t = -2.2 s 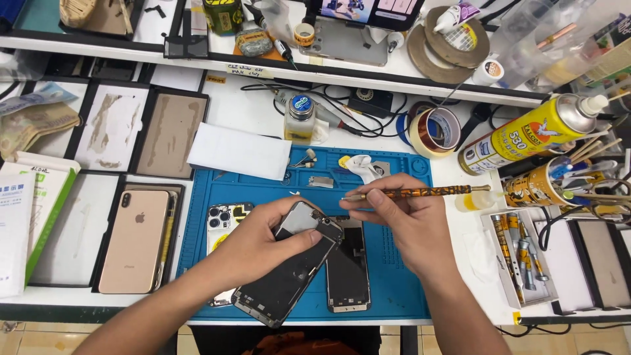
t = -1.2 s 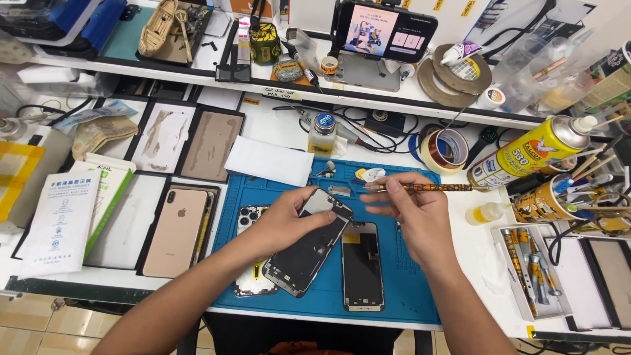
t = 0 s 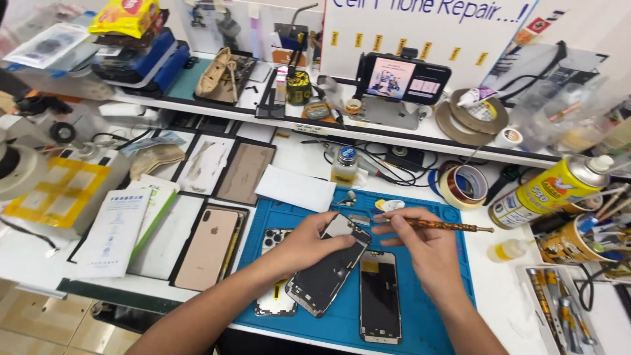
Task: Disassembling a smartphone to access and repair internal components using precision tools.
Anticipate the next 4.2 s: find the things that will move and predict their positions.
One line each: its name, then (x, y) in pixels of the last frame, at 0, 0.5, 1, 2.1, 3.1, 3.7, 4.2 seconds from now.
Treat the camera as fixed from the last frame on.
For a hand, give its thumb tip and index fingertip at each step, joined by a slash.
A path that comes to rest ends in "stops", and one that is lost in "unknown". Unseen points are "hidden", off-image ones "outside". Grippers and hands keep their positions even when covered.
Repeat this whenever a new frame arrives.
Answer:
right hand: (394, 218)/(384, 216) (392, 214)/(383, 215) (402, 211)/(390, 212) outside/(308, 353) outside/(313, 344) outside/(316, 341) outside/(310, 339)

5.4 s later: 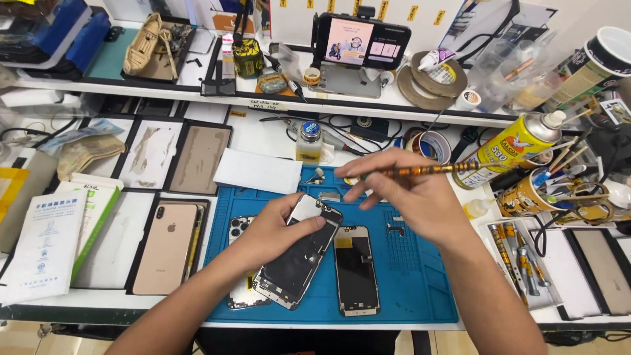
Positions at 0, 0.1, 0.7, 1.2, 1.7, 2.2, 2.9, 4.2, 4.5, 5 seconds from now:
orange and black precision knife: (419, 171) (415, 167) (399, 194) (395, 205) (388, 206) (388, 206) (387, 206) (412, 225) stops
left hand: (323, 219)/(327, 212) (322, 217)/(319, 218) (317, 224)/(322, 221) (320, 226)/(319, 228) (316, 227)/(318, 228) (315, 225)/(312, 230) (316, 226)/(315, 230) (326, 232)/(331, 227) stops
right hand: (365, 178)/(350, 173) (373, 163)/(359, 165) (357, 197)/(345, 200) (350, 213)/(339, 206) (346, 215)/(335, 208) (342, 215)/(332, 208) (342, 215)/(331, 209) (356, 228)/(346, 215) stops

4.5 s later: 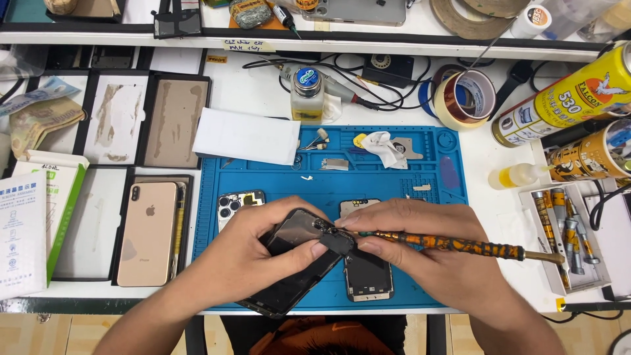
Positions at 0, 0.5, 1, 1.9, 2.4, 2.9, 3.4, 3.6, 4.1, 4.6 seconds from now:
orange and black precision knife: (449, 245) (452, 241) (451, 243) (452, 239) (452, 236) (450, 235) (449, 232) (447, 236) (446, 235) (443, 226)

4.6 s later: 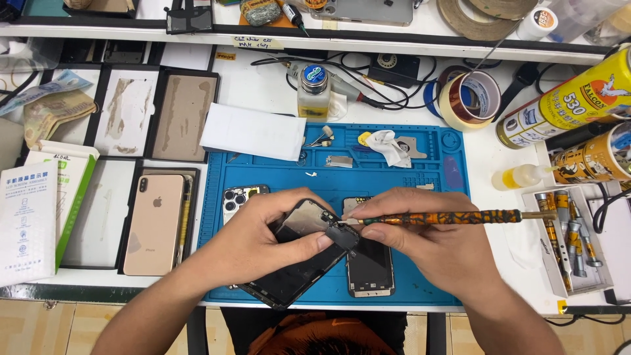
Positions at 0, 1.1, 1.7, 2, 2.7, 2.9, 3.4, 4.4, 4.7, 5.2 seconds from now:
orange and black precision knife: (447, 218) (444, 210) (447, 211) (452, 225) (442, 232) (443, 227) (441, 226) (444, 223) (472, 211) (465, 239)
left hand: (330, 238)/(337, 230) (331, 236)/(335, 228) (331, 238)/(334, 230) (329, 235)/(334, 227) (328, 233)/(333, 225) (328, 232)/(333, 224) (330, 233)/(334, 226) (328, 236)/(332, 228) (325, 230)/(326, 225) (309, 204)/(318, 193)
right hand: (366, 230)/(356, 210) (365, 224)/(353, 212) (372, 223)/(355, 210) (371, 227)/(357, 209) (360, 228)/(350, 210) (362, 227)/(352, 209) (363, 226)/(349, 207) (364, 225)/(352, 207) (401, 199)/(382, 181) (421, 185)/(395, 167)

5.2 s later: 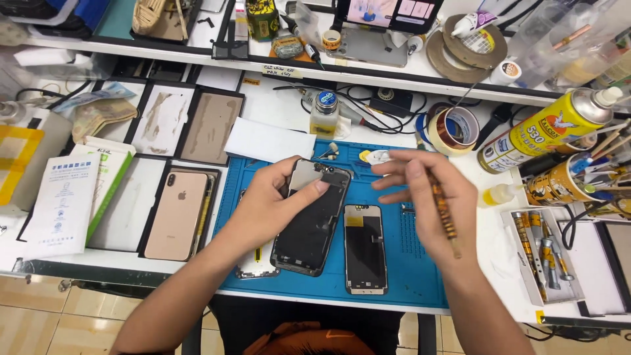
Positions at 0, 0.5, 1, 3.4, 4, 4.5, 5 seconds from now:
black phone display assembly: (311, 217) (320, 246) (345, 270) (355, 204) (313, 241) (348, 211) (342, 229)
orange and black precision knife: (442, 207) (394, 298) (437, 262) (367, 352) (365, 350) outside outside
left hand: (324, 183)/(330, 179) (313, 211)/(312, 214) (251, 230)/(335, 231) (263, 222)/(316, 214) (216, 275)/(323, 208) (263, 230)/(316, 211) (249, 225)/(322, 207)
right hand: (409, 164)/(391, 156) (347, 266)/(347, 234) (383, 250)/(365, 227) (310, 319)/(304, 299) (308, 315)/(302, 296) stops

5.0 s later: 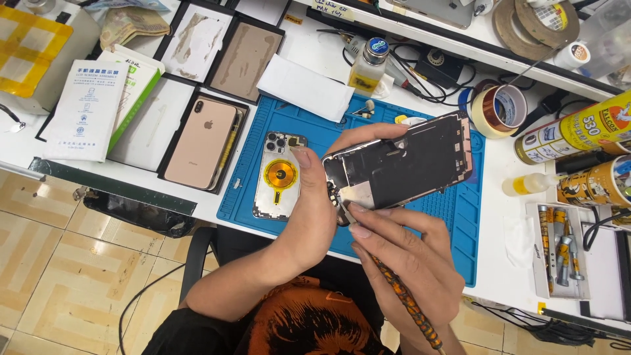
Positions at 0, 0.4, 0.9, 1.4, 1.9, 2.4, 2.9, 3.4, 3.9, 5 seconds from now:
black phone display assembly: (398, 166) (398, 163) (400, 162) (402, 163) (403, 164) (386, 173) (362, 206) (371, 178) (379, 176) (367, 181)
orange and black precision knife: (400, 291) (392, 292) (394, 292) (400, 296) (401, 287) (472, 292) (458, 260) (434, 255) (434, 254) (422, 254)
left hand: (302, 144)/(377, 143) (300, 135)/(388, 128) (295, 139)/(392, 130) (297, 139)/(389, 130) (306, 134)/(393, 127) (307, 123)/(401, 141) (367, 102)/(399, 176) (355, 147)/(357, 116) (363, 139)/(370, 105) (361, 141)/(366, 130)
right hand: (350, 242)/(353, 226) (347, 241)/(349, 222) (350, 241)/(353, 224) (351, 241)/(358, 224) (353, 235)/(359, 217) (457, 269)/(428, 217) (405, 224)/(397, 207) (402, 214)/(399, 197) (399, 216)/(398, 198) (385, 216)/(385, 197)

